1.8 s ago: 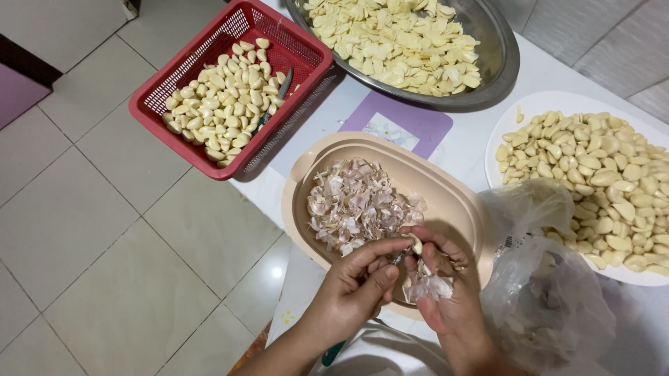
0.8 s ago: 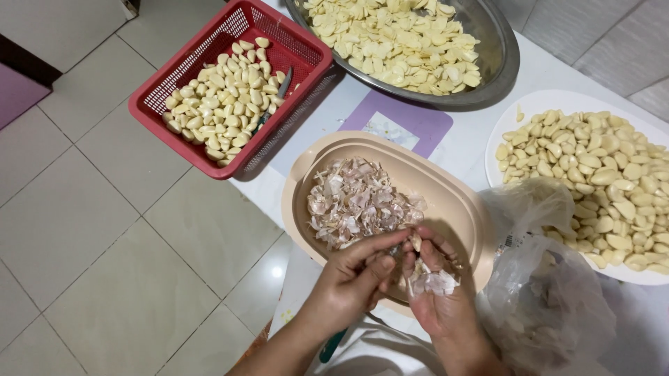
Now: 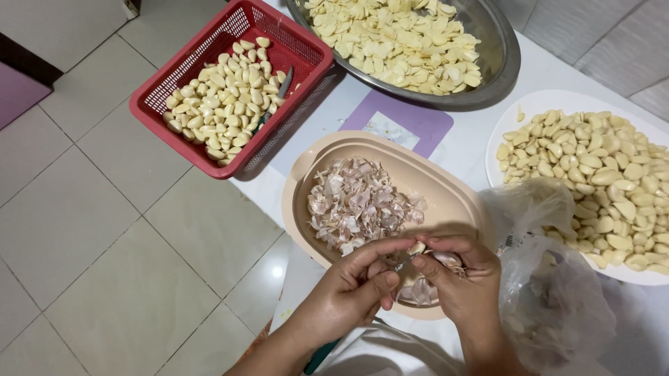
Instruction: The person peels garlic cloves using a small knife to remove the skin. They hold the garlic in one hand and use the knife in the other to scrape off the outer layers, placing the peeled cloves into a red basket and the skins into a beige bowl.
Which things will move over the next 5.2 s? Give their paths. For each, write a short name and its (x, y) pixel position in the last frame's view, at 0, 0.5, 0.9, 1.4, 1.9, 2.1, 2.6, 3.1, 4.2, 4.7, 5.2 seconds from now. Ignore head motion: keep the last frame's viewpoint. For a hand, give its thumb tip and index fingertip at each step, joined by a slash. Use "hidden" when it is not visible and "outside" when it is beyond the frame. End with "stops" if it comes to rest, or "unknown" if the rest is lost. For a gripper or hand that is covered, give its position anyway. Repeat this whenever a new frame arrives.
small knife with green handle: (361, 308) (364, 304) (364, 308) (363, 306) (364, 306) (362, 306) (364, 301) (361, 304) (354, 303) (369, 293) (367, 285)
partial garlic bulb with papery skin: (441, 267) (442, 268) (441, 269) (439, 269) (437, 269) (437, 270) (436, 270) (434, 270) (298, 123) (420, 212) (425, 222)
left hand: (395, 276)/(413, 243) (392, 277)/(412, 246) (391, 265)/(410, 240) (396, 276)/(413, 240) (392, 270)/(408, 238) (394, 274)/(410, 239) (391, 276)/(411, 243) (387, 264)/(408, 234) (377, 265)/(390, 238) (393, 273)/(403, 229) (391, 270)/(408, 229)
right hand: (413, 264)/(431, 253) (411, 261)/(428, 250) (418, 257)/(430, 231) (417, 258)/(430, 239) (418, 256)/(429, 232) (418, 256)/(430, 233) (414, 255)/(428, 234) (417, 253)/(424, 231) (303, 64)/(278, 57) (433, 223)/(418, 185) (427, 237)/(427, 205)

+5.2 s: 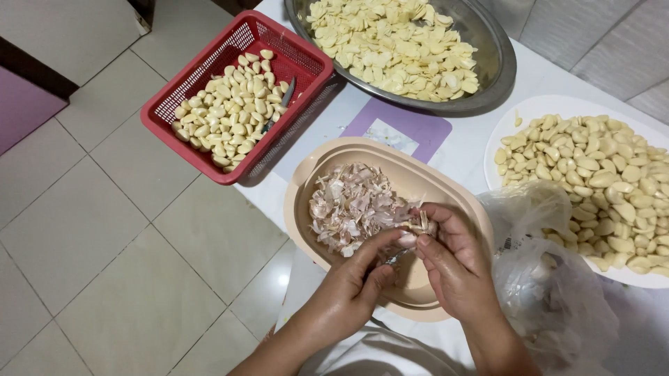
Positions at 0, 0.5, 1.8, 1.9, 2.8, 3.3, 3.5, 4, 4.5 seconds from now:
small knife with green handle: (361, 288) (366, 301) (364, 280) (364, 279) (363, 300) (368, 300) (351, 287) (363, 274) (358, 304)
partial garlic bulb with papery skin: (419, 226) (417, 233) (417, 267) (417, 266) (417, 261) (421, 270) stops
garlic clove: (407, 239) (397, 225) (407, 248) (407, 248) (403, 237) (422, 235) (420, 231) (414, 241) (411, 242)
left hand: (384, 273)/(401, 233) (391, 259)/(398, 222) (392, 272)/(404, 237) (392, 272)/(404, 237) (384, 248)/(396, 233) (377, 253)/(395, 240) (351, 236)/(362, 217) (387, 268)/(404, 235) (383, 257)/(401, 237)
right hand: (421, 241)/(420, 209) (412, 244)/(418, 212) (417, 243)/(418, 233) (419, 242)/(417, 230) (413, 237)/(420, 224) (422, 248)/(418, 227) (424, 243)/(428, 218) (405, 255)/(406, 235) (416, 249)/(416, 223)

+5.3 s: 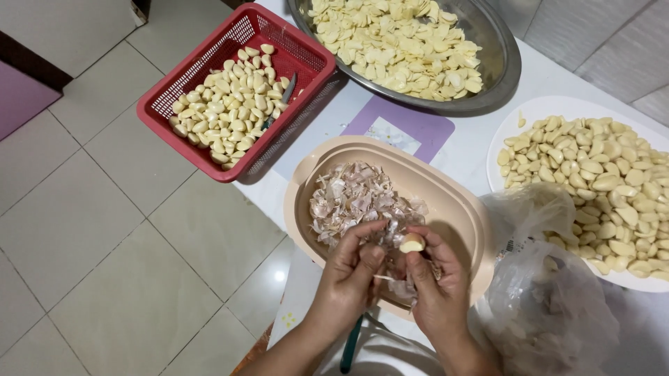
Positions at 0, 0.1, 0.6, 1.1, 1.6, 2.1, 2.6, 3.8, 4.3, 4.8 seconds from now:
small knife with green handle: (366, 296) (361, 292) (363, 277) (363, 278) (357, 277) (361, 278) (359, 276) (364, 309) (352, 307) (350, 284)
garlic clove: (412, 244) (409, 244) (411, 240) (411, 242) (409, 243) (409, 243) (407, 247) (410, 243) (427, 239) (425, 236)
left hand: (379, 250)/(387, 224) (376, 248)/(382, 219) (380, 273)/(394, 225) (386, 274)/(400, 234) (384, 269)/(394, 246) (386, 274)/(400, 241) (382, 271)/(399, 246) (387, 259)/(397, 247) (373, 252)/(385, 232) (375, 252)/(381, 237)
right hand: (408, 258)/(409, 230) (405, 257)/(405, 230) (406, 253)/(406, 221) (405, 256)/(402, 224) (405, 256)/(401, 223) (405, 258)/(401, 228) (400, 261)/(399, 230) (402, 254)/(409, 232) (429, 245)/(419, 232) (441, 240)/(439, 217)

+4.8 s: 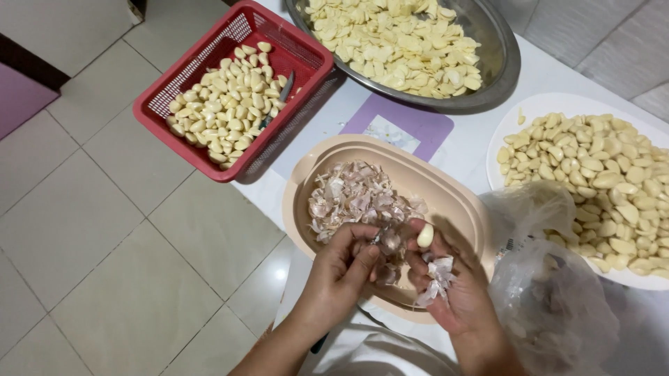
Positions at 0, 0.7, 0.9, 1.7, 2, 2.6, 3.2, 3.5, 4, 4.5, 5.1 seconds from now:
small knife with green handle: (350, 284) (335, 288) (351, 283) (375, 295) (375, 296) (381, 282) (370, 286) (368, 282) (371, 275) (374, 274) (359, 292)
partial garlic bulb with papery skin: (437, 276) (377, 167) (402, 194) (429, 223) (435, 226) (435, 230) (423, 250) (427, 250) (438, 256) (436, 263) (443, 253)
garlic clove: hidden hidden (401, 209) (414, 230) (419, 236) (416, 238) (393, 234) (399, 236) (414, 241) (411, 244) (421, 239)
left hand: (375, 252)/(382, 236) (356, 248)/(360, 221) (375, 258)/(372, 213) (397, 264)/(406, 214) (401, 259)/(410, 213) (400, 259)/(414, 227) (385, 239)/(392, 225) (388, 248)/(389, 218) (395, 268)/(407, 233) (396, 266)/(404, 241) (373, 240)/(381, 226)
right hand: (441, 239)/(439, 216) (392, 187)/(367, 146) (408, 219)/(398, 174) (425, 241)/(431, 211) (429, 243)/(436, 203) (418, 242)/(430, 212) (401, 254)/(407, 233) (400, 247)/(404, 233) (407, 253)/(416, 230) (406, 256)/(416, 244) (422, 250)/(430, 230)

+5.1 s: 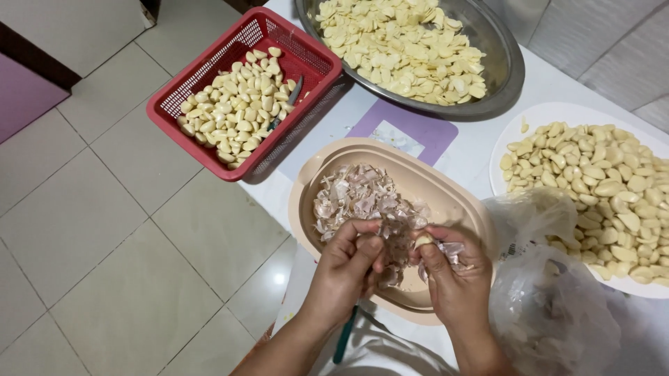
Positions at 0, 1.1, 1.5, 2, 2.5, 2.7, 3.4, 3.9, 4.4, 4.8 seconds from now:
small knife with green handle: (361, 291) (371, 303) (380, 303) (368, 293) (371, 293) (373, 293) (359, 303) (360, 292) (363, 307) (370, 310)
left hand: (376, 240)/(384, 226) (397, 258)/(407, 239) (401, 263)/(410, 244) (382, 246)/(388, 224) (403, 269)/(411, 234) (399, 262)/(410, 235) (392, 255)/(410, 238) (392, 267)/(408, 239) (390, 259)/(406, 241) (394, 264)/(410, 247)
right hand: (425, 251)/(433, 232) (405, 260)/(412, 236) (411, 258)/(420, 242) (426, 247)/(437, 229) (423, 248)/(435, 237) (415, 252)/(423, 229) (422, 250)/(420, 234) (416, 252)/(417, 238) (420, 242)/(422, 230) (412, 255)/(415, 236)

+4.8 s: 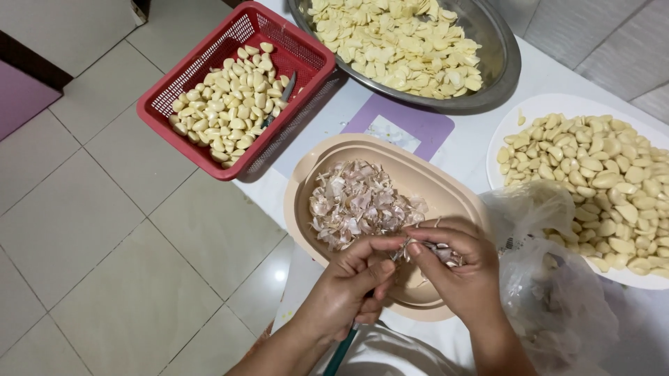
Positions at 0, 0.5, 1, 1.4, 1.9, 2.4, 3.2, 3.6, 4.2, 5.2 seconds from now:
small knife with green handle: (366, 308) (368, 305) (367, 301) (353, 274) (367, 270) (366, 271) (347, 262) (360, 270) (365, 269) (269, 200)
partial garlic bulb with papery skin: (444, 254) (443, 253) (434, 260) (435, 259) (427, 261) (424, 262) (423, 265) (431, 255) (434, 255) (409, 238)
garlic clove: (410, 243) (411, 239) (421, 236) (428, 230) (419, 234) (417, 234) (410, 235) (408, 234) (414, 239) hidden
left hand: (389, 261)/(406, 244) (392, 264)/(406, 243) (381, 264)/(396, 238) (377, 259)/(395, 225) (390, 270)/(408, 230) (388, 264)/(409, 231) (367, 248)/(385, 208) (384, 266)/(397, 225) (386, 267)/(405, 240) (303, 158)/(279, 128)
right hand: (408, 251)/(410, 233) (415, 246)/(418, 235) (433, 237)/(431, 229) (442, 231)/(433, 219) (428, 235)/(424, 226) (425, 235)/(420, 228) (421, 242)/(420, 224) (415, 246)/(425, 213) (415, 252)/(427, 215) (423, 245)/(406, 206)

